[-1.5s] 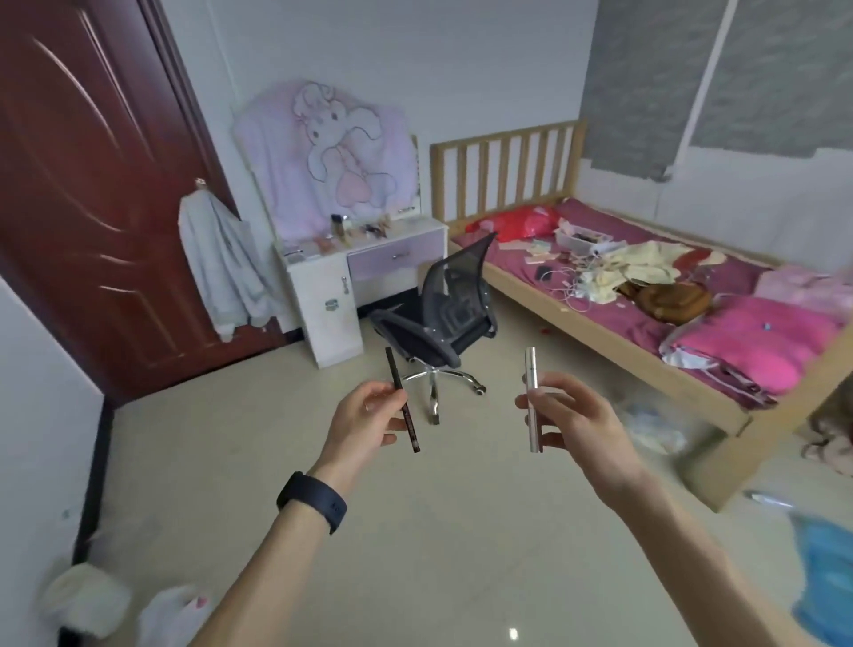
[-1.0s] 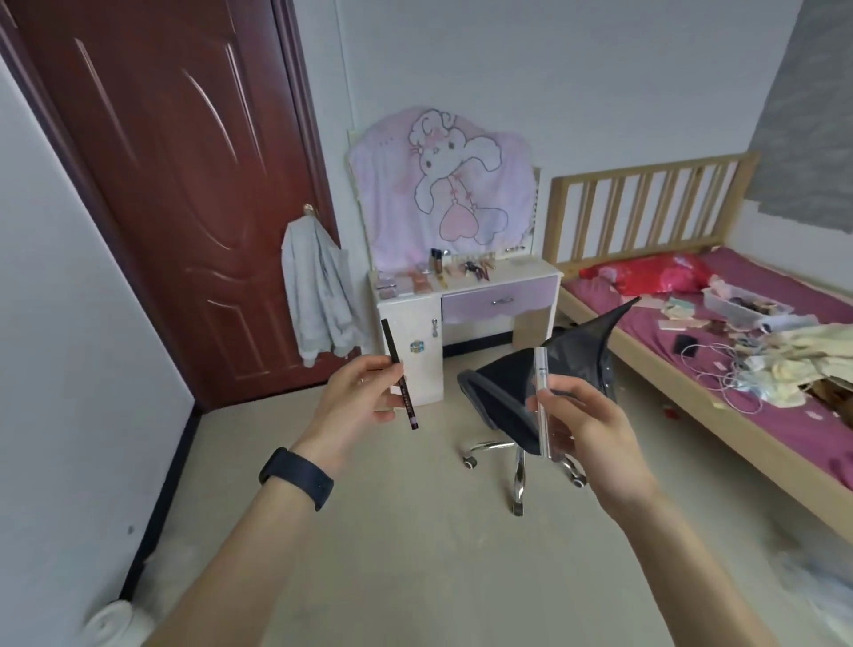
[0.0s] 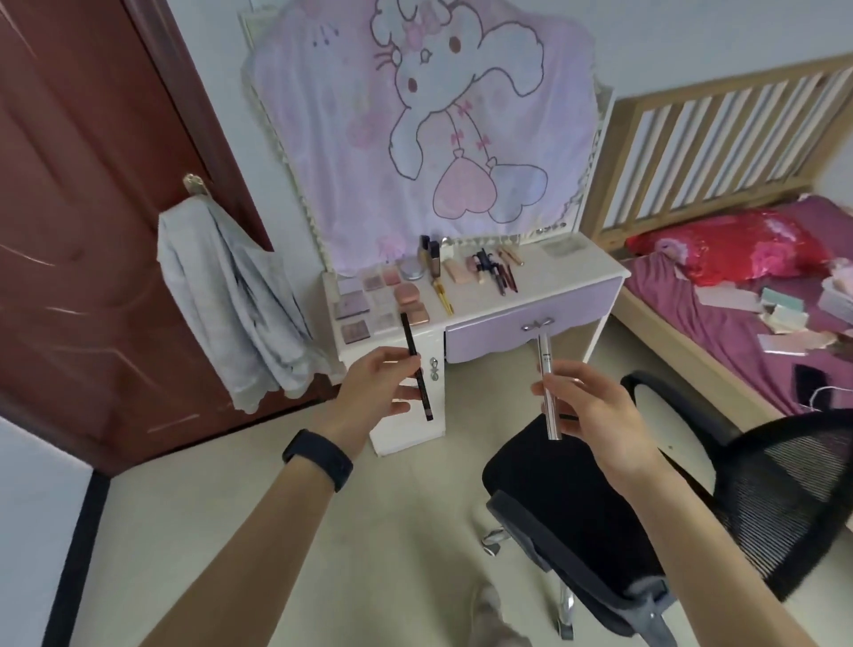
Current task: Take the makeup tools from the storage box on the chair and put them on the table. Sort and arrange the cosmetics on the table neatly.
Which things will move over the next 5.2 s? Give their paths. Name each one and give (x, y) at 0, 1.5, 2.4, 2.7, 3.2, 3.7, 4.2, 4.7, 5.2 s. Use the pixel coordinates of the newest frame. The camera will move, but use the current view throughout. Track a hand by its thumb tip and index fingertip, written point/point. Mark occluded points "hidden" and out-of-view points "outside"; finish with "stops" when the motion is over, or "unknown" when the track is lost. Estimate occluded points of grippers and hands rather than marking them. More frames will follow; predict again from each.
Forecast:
black makeup pencil: (417, 367) (470, 288) (489, 298) (489, 300) (489, 293) stops
silver mascara tube: (549, 386) (525, 276) stops
left hand: (418, 356)/(415, 356) (469, 275)/(467, 271) (492, 281)/(486, 284) (491, 283)/(485, 286) (493, 275)/(487, 282) (514, 242)/(512, 246) (561, 257)/(550, 245) (562, 260)/(552, 247) (576, 261)/(563, 252)
right hand: (548, 376)/(537, 375) (520, 267)/(522, 268) (517, 271)/(522, 272) (516, 275)/(522, 273) (512, 274)/(523, 272) (547, 255)/(548, 251) (570, 245)/(582, 239) (572, 247)/(581, 241) (588, 250)/(590, 242)

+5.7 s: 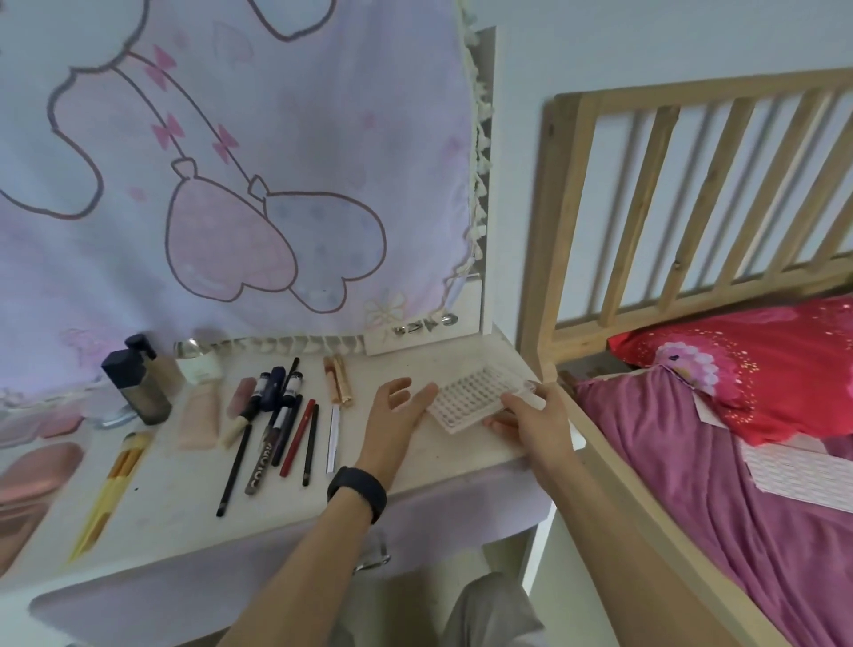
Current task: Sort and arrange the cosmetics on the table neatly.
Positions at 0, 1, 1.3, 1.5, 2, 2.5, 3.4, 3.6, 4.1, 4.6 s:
clear false eyelash case: (473, 396) (441, 382) (427, 387) (419, 384) (407, 382) (413, 378) (418, 384) (422, 390) (449, 400) (451, 394)
left hand: (439, 386)/(414, 381) (429, 390)/(408, 356) (419, 378)/(399, 357) (412, 374)/(392, 362) (410, 378)/(389, 365) (411, 377)/(375, 359) (422, 385)/(377, 362) (422, 394)/(377, 367) (456, 426)/(402, 375) (448, 418)/(416, 400)
right hand: (505, 394)/(521, 388) (450, 389)/(461, 370) (443, 382)/(449, 381) (427, 379)/(442, 398) (425, 377)/(431, 401) (435, 377)/(429, 373) (458, 386)/(434, 366) (465, 369)/(433, 345) (460, 315)/(465, 321) (483, 344)/(499, 320)

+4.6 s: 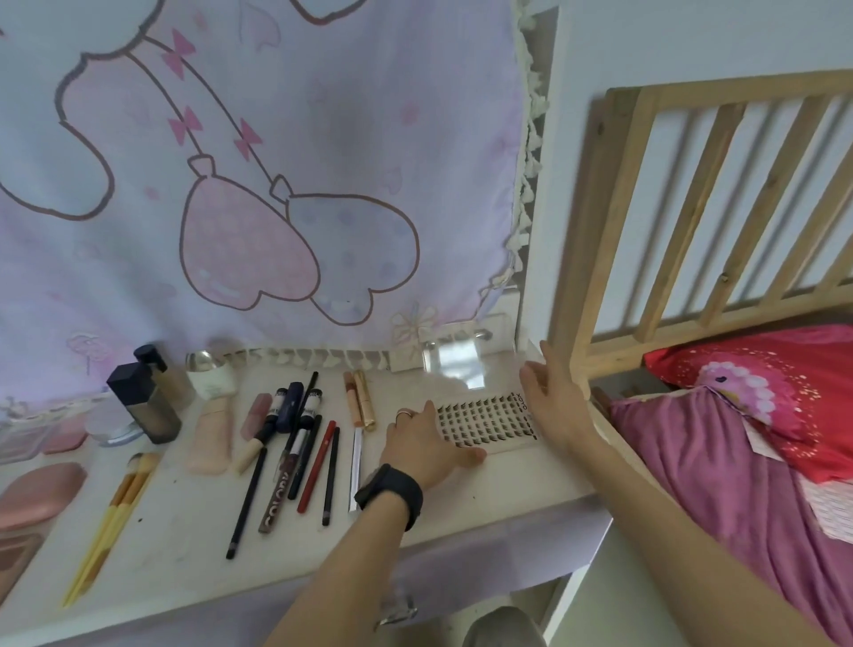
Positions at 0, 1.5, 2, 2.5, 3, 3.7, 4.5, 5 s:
silver mascara tube: (356, 468) (356, 468) (356, 468) (356, 459) (376, 458) (384, 464) (405, 469) (399, 478)
clear false eyelash case: (485, 420) (490, 396) stops
left hand: (485, 451)/(448, 426) (441, 472)/(436, 426) (297, 518)/(281, 472) (307, 514)/(293, 461) (307, 505)/(301, 462) (358, 446)/(342, 417) (387, 460)/(390, 491) (380, 456)/(367, 509)
right hand: (523, 366)/(540, 339) (516, 462)/(518, 429) (344, 491)/(377, 485) (363, 483)/(376, 502) (347, 454)/(383, 479) (386, 501)/(391, 521) (425, 432)/(442, 476) (418, 452)/(424, 473)

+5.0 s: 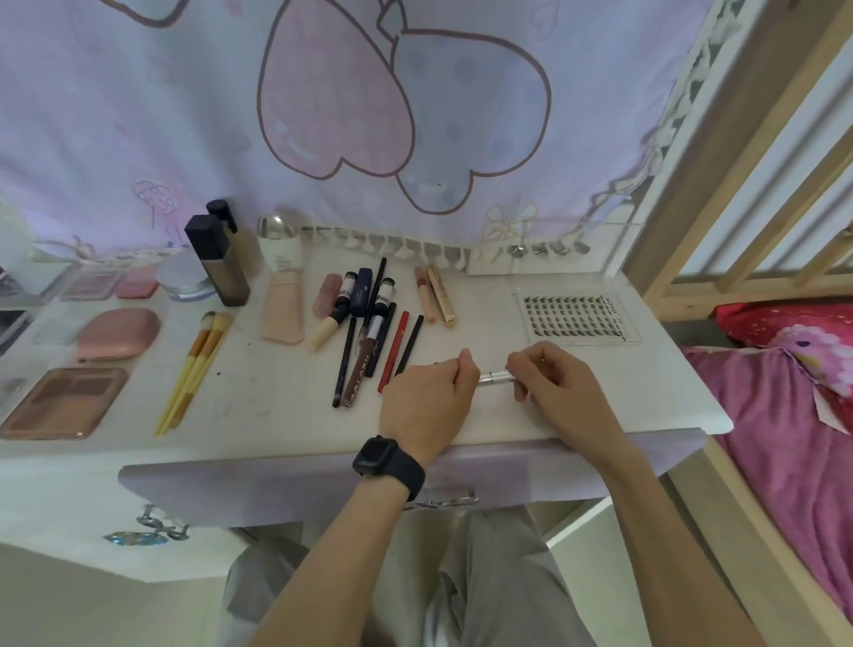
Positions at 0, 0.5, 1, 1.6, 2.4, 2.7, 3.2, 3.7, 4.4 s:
silver mascara tube: (485, 379) (482, 374) (483, 374) (481, 371) (478, 369) (464, 359) (493, 326) (485, 319) (488, 318)
silver mascara cap with wand: hidden (516, 366) (515, 368) (538, 358) (554, 353) (580, 329) (553, 326) (538, 320) (510, 326)
left hand: (465, 354)/(450, 403) (461, 351)/(450, 400) (461, 351)/(448, 400) (457, 346)/(449, 395) (458, 344)/(449, 393) (446, 337)/(454, 389) (496, 328)/(484, 330) (507, 312)/(478, 308) (488, 334)/(491, 316)
right hand: (509, 357)/(512, 379) (526, 367)/(516, 359) (524, 349)/(514, 362) (547, 351)/(535, 353) (568, 347)/(559, 346) (591, 339)/(589, 330) (576, 339)/(571, 335) (555, 332)/(552, 318) (506, 343)/(515, 327)

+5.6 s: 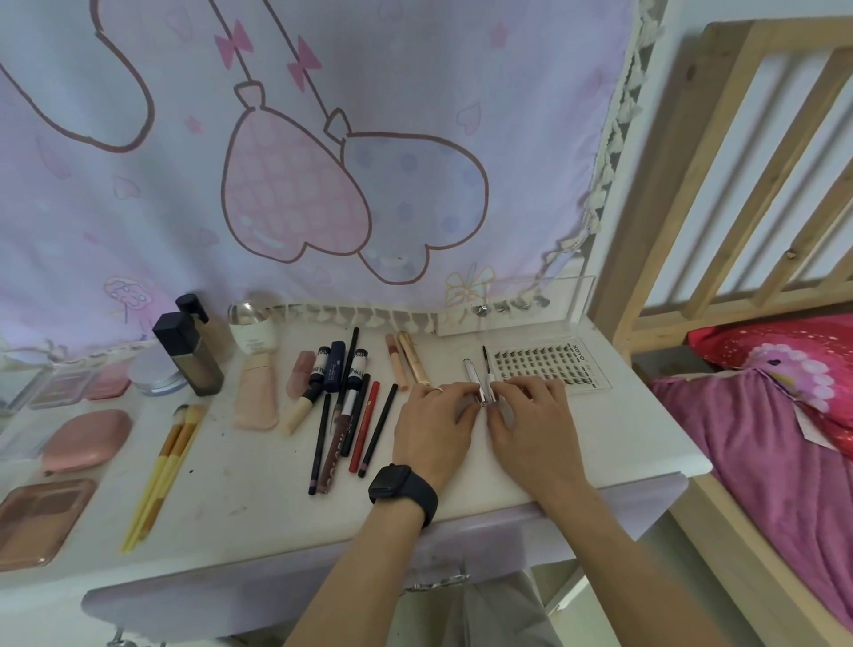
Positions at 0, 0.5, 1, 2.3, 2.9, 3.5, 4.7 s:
gold mascara tube: (413, 358) (413, 358) (413, 358) (420, 348) (471, 424) (473, 444) (453, 438)
left hand: (476, 398)/(477, 383) (474, 403)/(479, 380) (464, 400)/(467, 382) (429, 359)/(398, 355) (420, 413)/(438, 417) (428, 414)/(426, 460) (443, 422)/(449, 437)
right hand: (499, 408)/(499, 390) (498, 406)/(496, 393) (509, 425)/(523, 401) (514, 425)/(519, 421) (521, 402)/(503, 399) (508, 405)/(511, 459) (488, 416)/(481, 432)

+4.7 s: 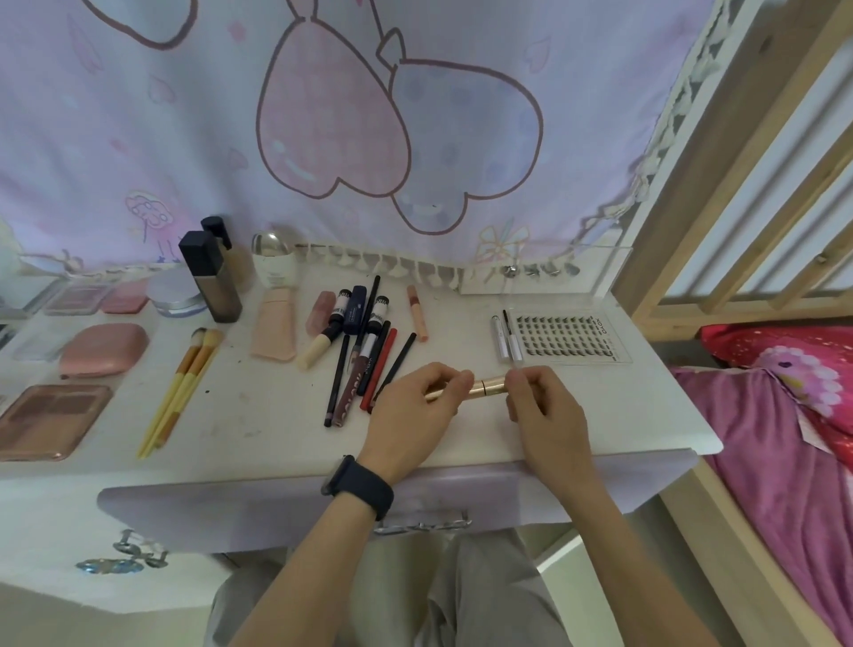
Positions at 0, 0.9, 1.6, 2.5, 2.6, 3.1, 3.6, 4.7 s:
gold mascara tube: (473, 390) (466, 400) (467, 403) (467, 401) (468, 402) (469, 396) (451, 377) (464, 339)
gold mascara cap with wand: (497, 386) (495, 397) (495, 401) (494, 398) (495, 399) (531, 381) (595, 370) (500, 334)
left hand: (466, 371)/(470, 387) (464, 371)/(453, 408) (464, 372)/(452, 409) (462, 371)/(452, 408) (463, 371)/(453, 410) (460, 367)/(448, 411) (442, 354)/(424, 401) (480, 358)/(483, 333)
right hand: (512, 371)/(503, 386) (507, 387)/(502, 389) (504, 386)/(498, 398) (502, 380)/(494, 387) (504, 382)/(497, 395) (549, 373)/(537, 367) (614, 367)/(601, 369) (498, 339)/(506, 338)

